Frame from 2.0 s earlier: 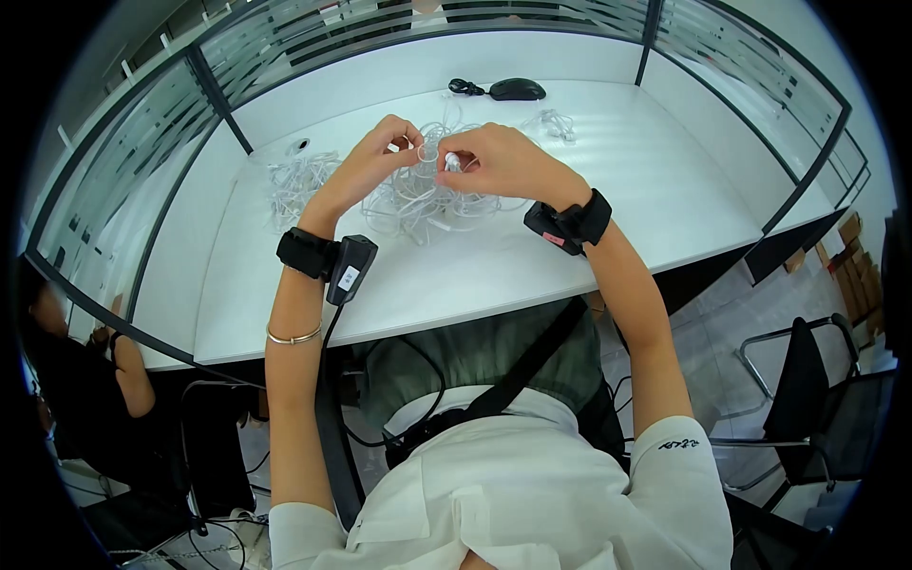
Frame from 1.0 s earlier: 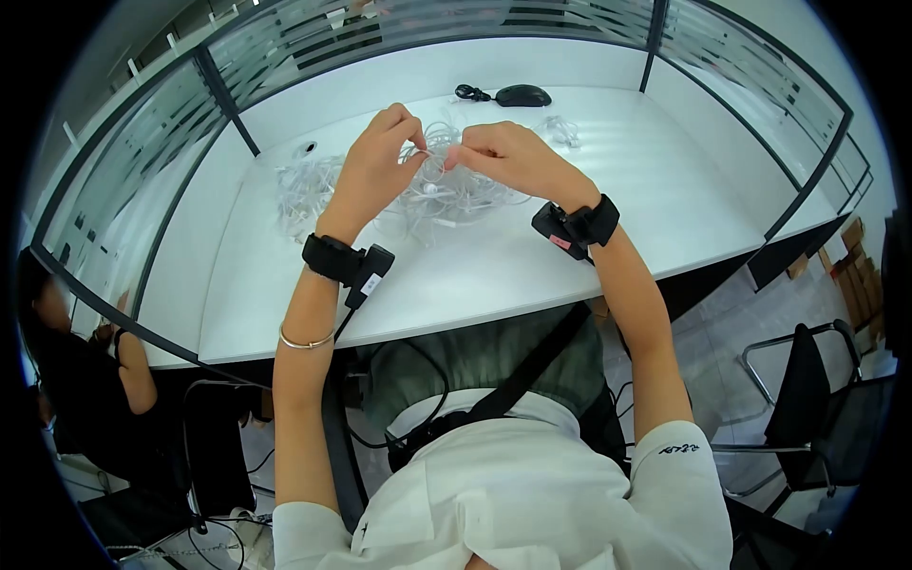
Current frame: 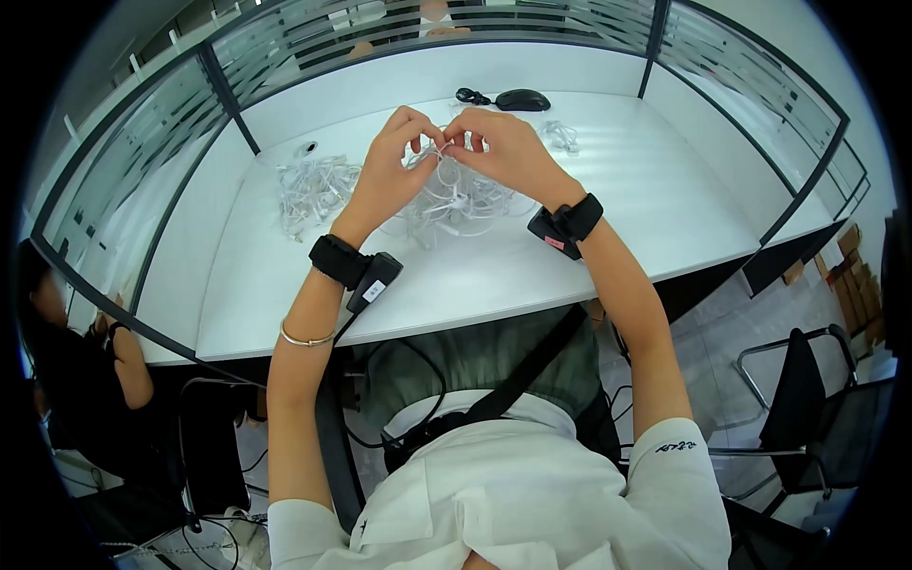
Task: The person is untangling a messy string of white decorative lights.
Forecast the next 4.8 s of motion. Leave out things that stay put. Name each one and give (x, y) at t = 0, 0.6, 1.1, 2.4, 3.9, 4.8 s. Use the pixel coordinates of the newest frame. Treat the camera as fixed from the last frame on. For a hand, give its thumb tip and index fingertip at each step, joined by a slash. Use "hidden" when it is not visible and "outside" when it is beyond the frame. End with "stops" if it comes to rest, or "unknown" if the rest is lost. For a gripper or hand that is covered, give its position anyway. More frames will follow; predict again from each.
tangled bunch of white cords: (453, 192) (467, 179) (471, 175) (472, 176) stops
left hand: (433, 158)/(441, 146) (445, 168)/(423, 165) (441, 167)/(410, 171) (438, 164)/(438, 158) (459, 177)/(445, 158) (449, 166)/(446, 168)
right hand: (452, 151)/(450, 142) (508, 80)/(505, 105) (546, 81)/(541, 101) (482, 130)/(457, 116) (473, 128)/(480, 127) (471, 135)/(478, 134)

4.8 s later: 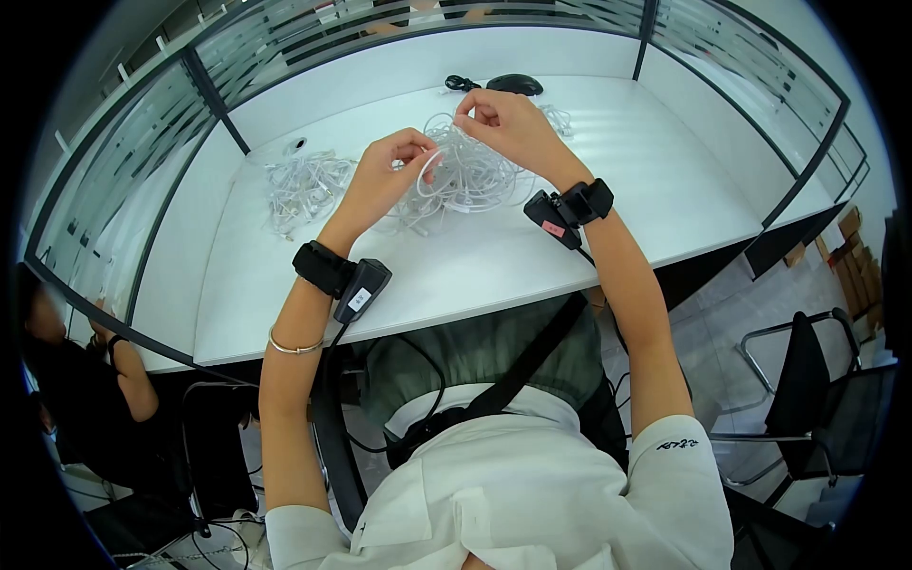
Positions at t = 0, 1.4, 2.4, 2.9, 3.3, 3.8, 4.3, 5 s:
tangled bunch of white cords: (463, 171) (463, 171) (461, 178) (460, 172) (455, 171) (435, 166) stops
left hand: (438, 155)/(435, 158) (442, 165)/(424, 166) (442, 166)/(431, 150) (438, 159)/(430, 155) (423, 158)/(417, 153) (375, 120)/(372, 123) (376, 117)/(380, 128) (381, 119)/(385, 130)
right hand: (459, 122)/(467, 121) (461, 112)/(463, 114) (453, 126)/(455, 129) (528, 52)/(522, 54) (627, 43)/(620, 42) (593, 46)/(589, 47) (470, 119)/(462, 114) (459, 143)/(463, 136)

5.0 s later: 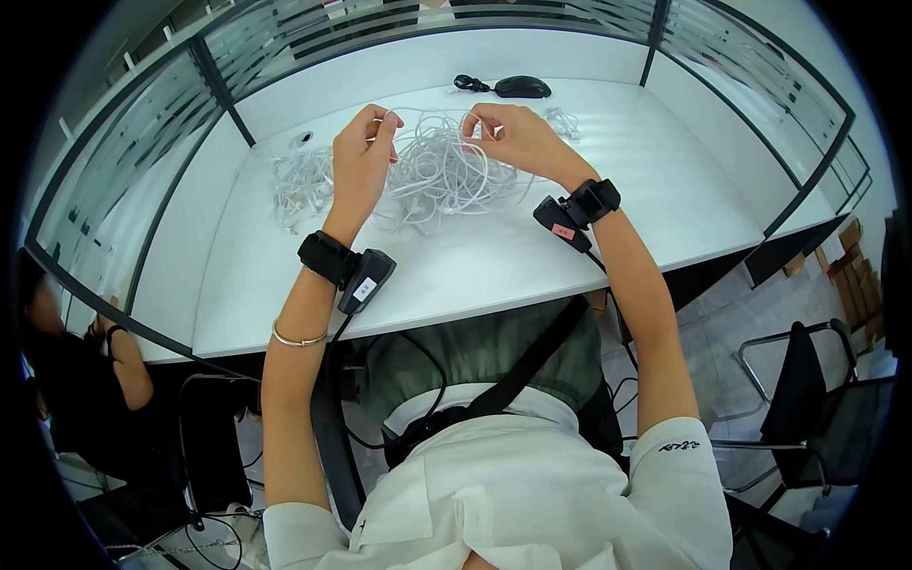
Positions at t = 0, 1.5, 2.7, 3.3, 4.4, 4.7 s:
tangled bunch of white cords: (442, 171) (445, 170) (454, 115) (474, 96) (425, 154) (433, 166)
left hand: (392, 116)/(396, 128) (411, 93)/(411, 86) (477, 49)/(496, 53) (514, 104)/(514, 87) (346, 90)/(348, 102) (357, 103)/(359, 116)
right hand: (469, 144)/(472, 137) (541, 17)/(518, 55) outside/(509, 10) outside/(544, 15) (446, 57)/(440, 64) (492, 10)/(472, 40)

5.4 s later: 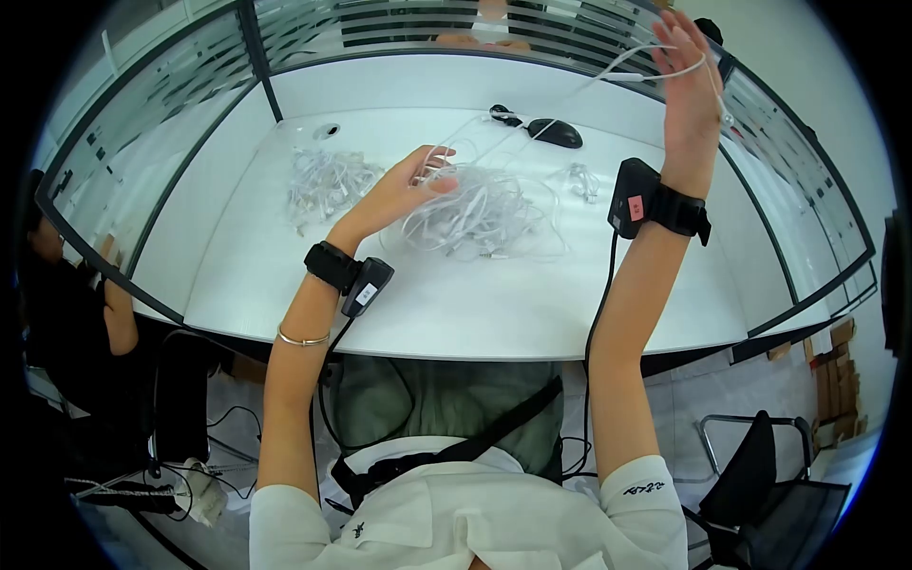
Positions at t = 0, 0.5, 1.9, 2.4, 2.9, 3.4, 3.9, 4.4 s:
tangled bunch of white cords: (476, 214) (455, 195) (404, 181) (391, 179) (396, 192) (388, 170) (396, 195) (405, 204)
left hand: (457, 185)/(452, 155) (427, 171)/(420, 152) (335, 142)/(348, 127) (313, 132)/(319, 119) (318, 136)/(324, 140) (306, 38)/(321, 28) (347, 109)/(379, 70) (421, 53)/(424, 100)
right hand: (685, 34)/(675, 15) (727, 70)/(744, 57) (692, 61)/(663, 60) (645, 66)/(629, 75) (638, 88)/(632, 96) (625, 94)/(619, 105) (641, 59)/(621, 64) (565, 33)/(549, 34)

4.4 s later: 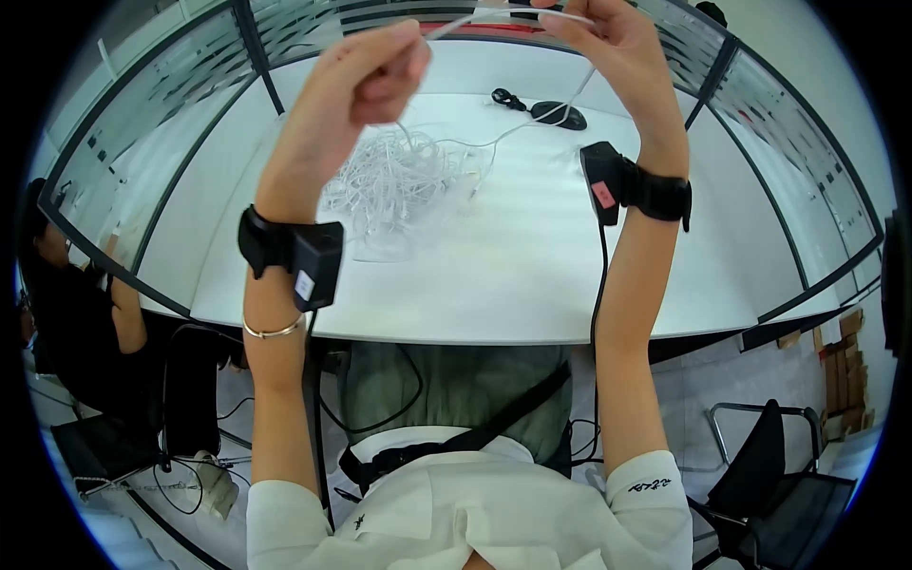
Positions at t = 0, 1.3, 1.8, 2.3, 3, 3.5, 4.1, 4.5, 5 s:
tangled bunch of white cords: (395, 185) (425, 168) (440, 167) (433, 183) (452, 200) (450, 198) (450, 207) stops
left hand: (401, 32)/(408, 79) (450, 140)/(456, 105) (436, 154)/(437, 127) (415, 155)/(451, 136) (476, 194)/(472, 167) (476, 184)/(465, 167) (476, 186)/(459, 179) (473, 180)/(458, 172) (466, 181)/(457, 169)
right hand: (554, 6)/(538, 9) outside/(567, 27) (678, 29)/(649, 41) (622, 17)/(600, 40) (619, 32)/(602, 57) (620, 30)/(603, 55) (622, 26)/(604, 59) (613, 21)/(595, 57) (607, 14)/(585, 55)

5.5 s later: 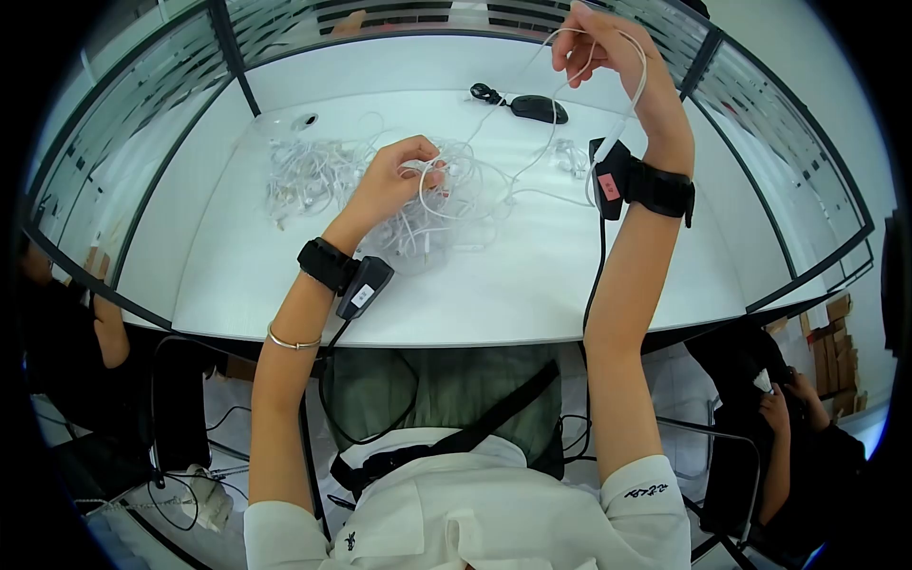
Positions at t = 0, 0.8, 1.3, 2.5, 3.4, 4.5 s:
tangled bunch of white cords: (428, 205) (434, 205) (437, 211) (444, 214) (425, 206) (410, 200)
left hand: (443, 177)/(436, 166) (442, 168)/(444, 163) (444, 175)/(458, 165) (486, 190)/(485, 170) (451, 192)/(459, 162) (432, 153)/(435, 148)
right hand: outside/(564, 48) (574, 103)/(552, 97) (637, 112)/(601, 94) (630, 109)/(590, 94) (697, 123)/(660, 104) (661, 93)/(629, 88)

